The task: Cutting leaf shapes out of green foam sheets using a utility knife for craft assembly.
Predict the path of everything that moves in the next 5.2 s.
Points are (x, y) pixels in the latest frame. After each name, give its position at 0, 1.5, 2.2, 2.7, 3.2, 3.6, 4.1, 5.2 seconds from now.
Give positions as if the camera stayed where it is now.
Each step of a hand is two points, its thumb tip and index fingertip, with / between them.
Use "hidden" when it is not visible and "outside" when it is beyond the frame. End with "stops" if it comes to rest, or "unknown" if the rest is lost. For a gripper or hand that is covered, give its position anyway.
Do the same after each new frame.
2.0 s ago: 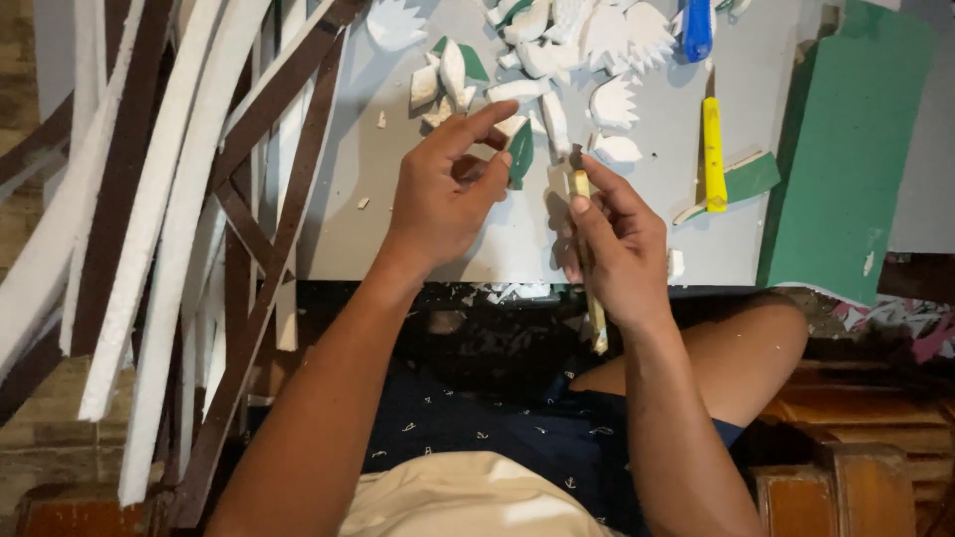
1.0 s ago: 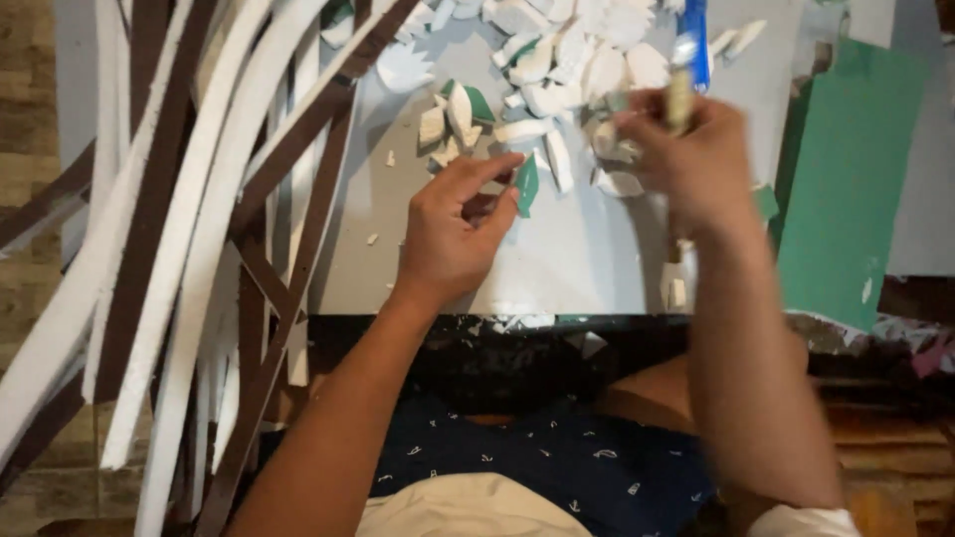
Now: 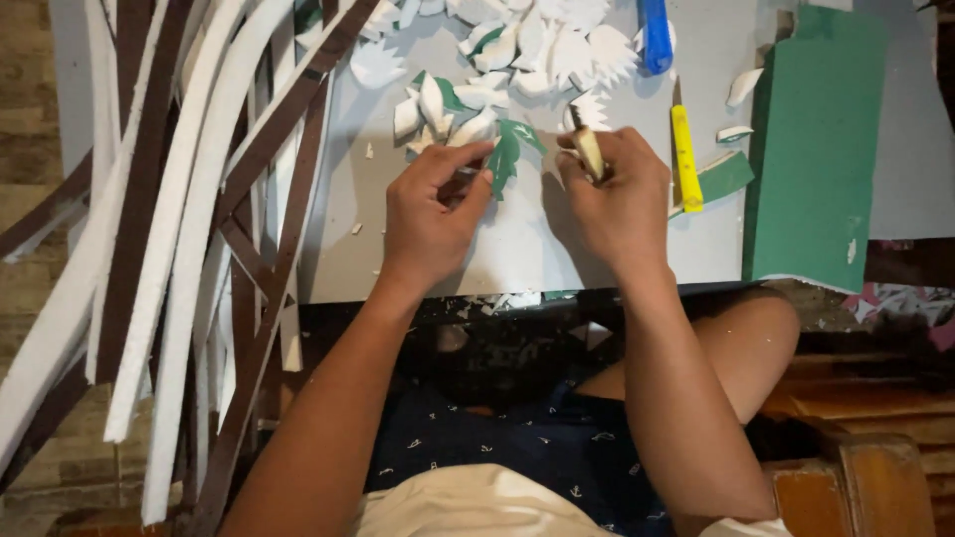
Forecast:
utility knife with cream handle: (591, 155) (549, 267) (539, 272) (531, 269) (531, 267) (532, 265) (532, 268) (535, 275)
right hand: (561, 160)/(561, 144) (541, 211)/(517, 182) (531, 214)/(521, 183) (525, 209)/(519, 180) (523, 206)/(518, 177) (521, 204)/(517, 169) (517, 206)/(514, 172) (516, 212)/(513, 175)

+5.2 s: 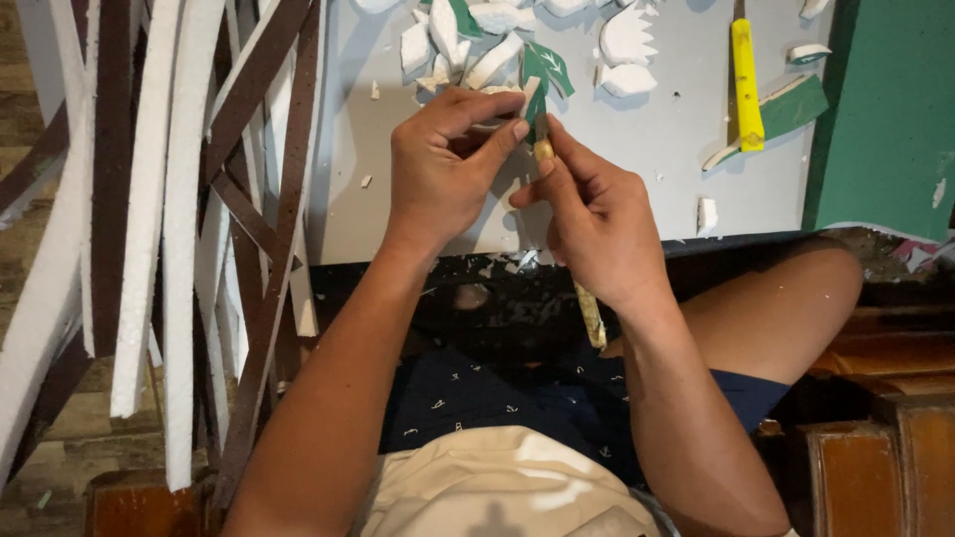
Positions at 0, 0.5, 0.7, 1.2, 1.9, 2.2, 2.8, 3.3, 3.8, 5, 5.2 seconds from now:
left hand: (520, 123)/(519, 95) (521, 123)/(519, 94) (521, 122)/(518, 94) (521, 122)/(517, 95) (516, 121)/(517, 67) (519, 123)/(518, 71) (520, 126)/(519, 75) (520, 127)/(522, 77) stops

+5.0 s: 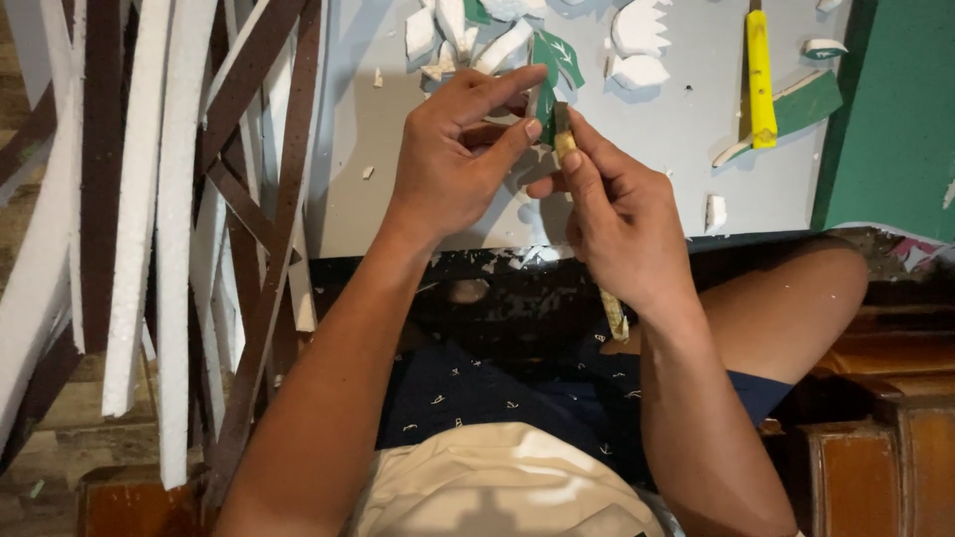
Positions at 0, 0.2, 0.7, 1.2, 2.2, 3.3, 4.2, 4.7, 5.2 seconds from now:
utility knife with cream handle: (588, 222) (588, 223) (592, 227) (606, 213) (578, 211) (564, 214) (577, 228) stops
left hand: (534, 124)/(537, 69) (533, 124)/(537, 70) (534, 123)/(538, 71) (534, 124)/(539, 72) (538, 119)/(545, 84) (533, 120)/(542, 87) stops
right hand: (570, 156)/(563, 107) (569, 154)/(559, 107) (569, 160)/(557, 116) (573, 164)/(581, 106) (556, 186)/(574, 135) (543, 177)/(566, 115) (543, 171)/(553, 143) (541, 173)/(550, 146) (544, 178)/(553, 151)

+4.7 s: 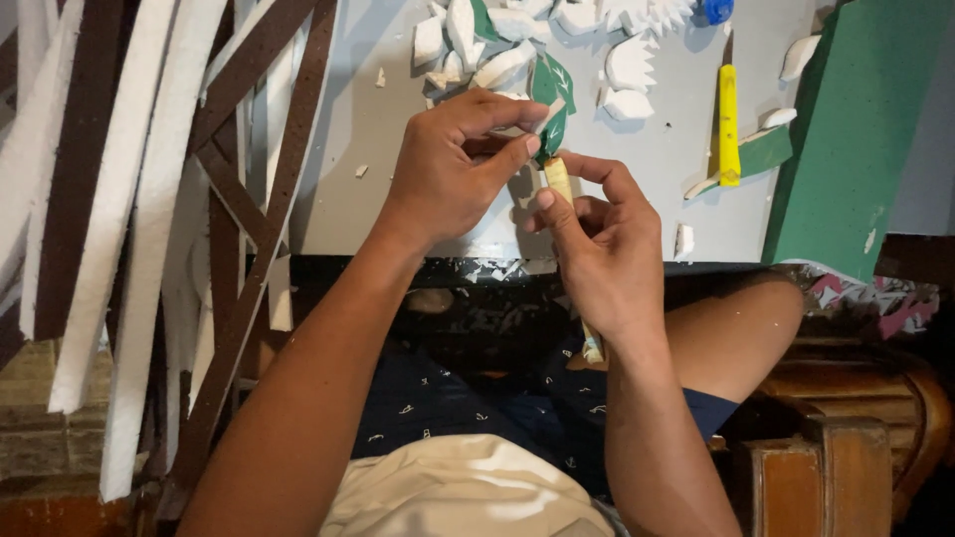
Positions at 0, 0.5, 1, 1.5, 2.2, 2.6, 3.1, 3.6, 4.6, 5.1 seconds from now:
utility knife with cream handle: (571, 246) (572, 251) (601, 222) (595, 220) (592, 221) (590, 221) (587, 227) (589, 233) (553, 238) (556, 243)
right hand: (543, 190)/(551, 164) (545, 195)/(553, 170) (591, 184)/(576, 149) (580, 183)/(569, 139) (577, 184)/(566, 139) (576, 185)/(570, 137) (573, 190)/(568, 141) (578, 196)/(568, 150) (545, 199)/(562, 141) (545, 199)/(561, 143)

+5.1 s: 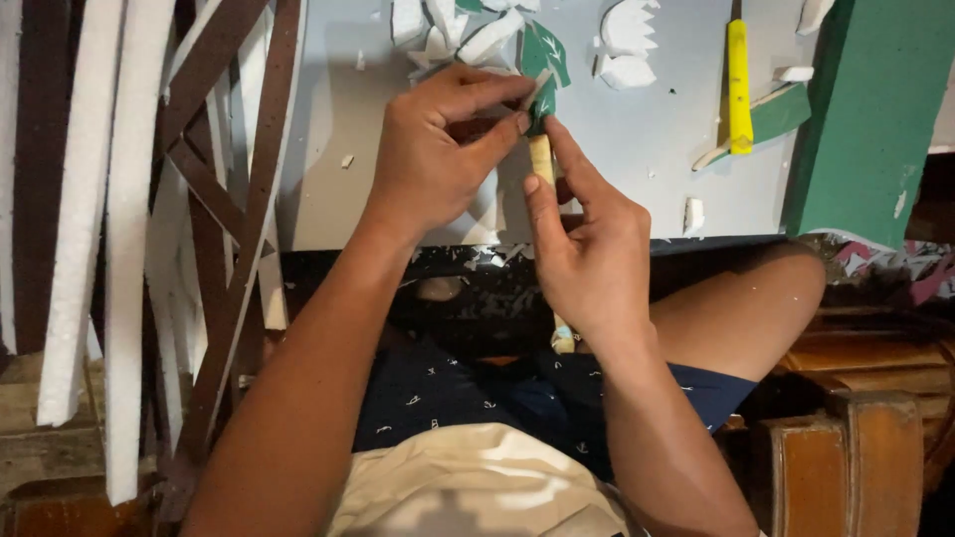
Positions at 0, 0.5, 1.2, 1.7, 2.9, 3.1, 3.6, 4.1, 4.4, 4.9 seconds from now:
green foam leaf: (542, 103) (542, 109) (541, 106) (541, 105) (540, 115) (540, 115) (537, 114) (538, 118) (539, 122) (532, 111)
utility knife with cream handle: (551, 228) (557, 237) (565, 222) (563, 223) (596, 187) (594, 187) (590, 186) (588, 191) (585, 191) (601, 228)
left hand: (523, 118)/(530, 81) (525, 120)/(532, 86) (526, 119)/(530, 84) (525, 118)/(531, 87) (528, 120)/(533, 91) (527, 119)/(531, 92) (528, 120)/(532, 95) (527, 121)/(531, 97) (527, 121)/(532, 102) (517, 115)/(524, 69)
right hand: (536, 181)/(551, 120) (541, 187)/(552, 130) (550, 179)/(561, 117) (547, 180)/(557, 118) (573, 147)/(559, 121) (569, 149)/(563, 115) (565, 151)/(559, 113) (559, 158)/(553, 119) (561, 160)/(555, 127) (580, 175)/(572, 127)

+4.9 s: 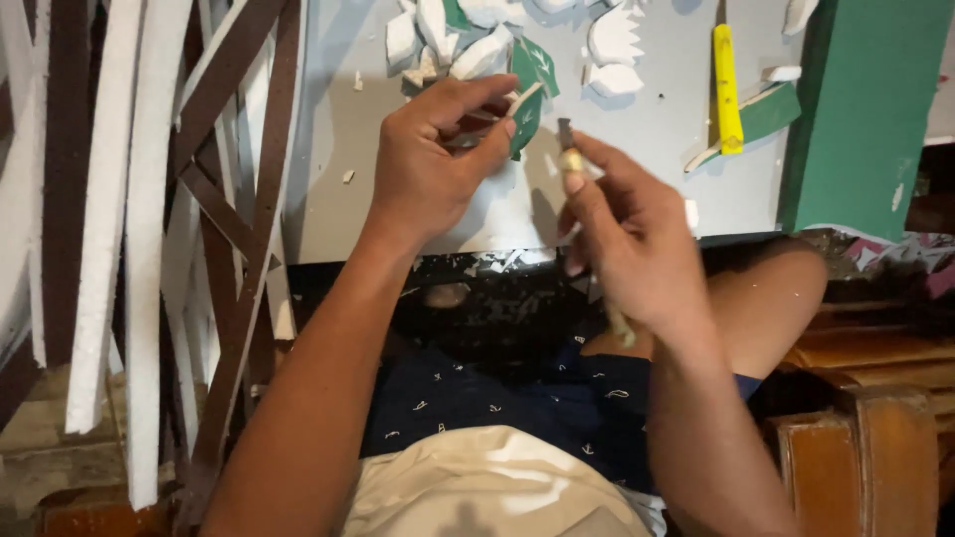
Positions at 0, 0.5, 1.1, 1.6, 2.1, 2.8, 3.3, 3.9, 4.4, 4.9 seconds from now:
utility knife with cream handle: (594, 231) (564, 237) (568, 231) (570, 232) (592, 242) (592, 221) (579, 211) (582, 212) (594, 214) (564, 246)
right hand: (570, 181)/(563, 135) (549, 171)/(540, 131) (541, 163)/(533, 128) (550, 166)/(534, 126) (557, 178)/(551, 137) (566, 171)/(555, 128) (550, 172)/(541, 130) (549, 177)/(542, 134) (562, 182)/(546, 138) (539, 197)/(547, 141)

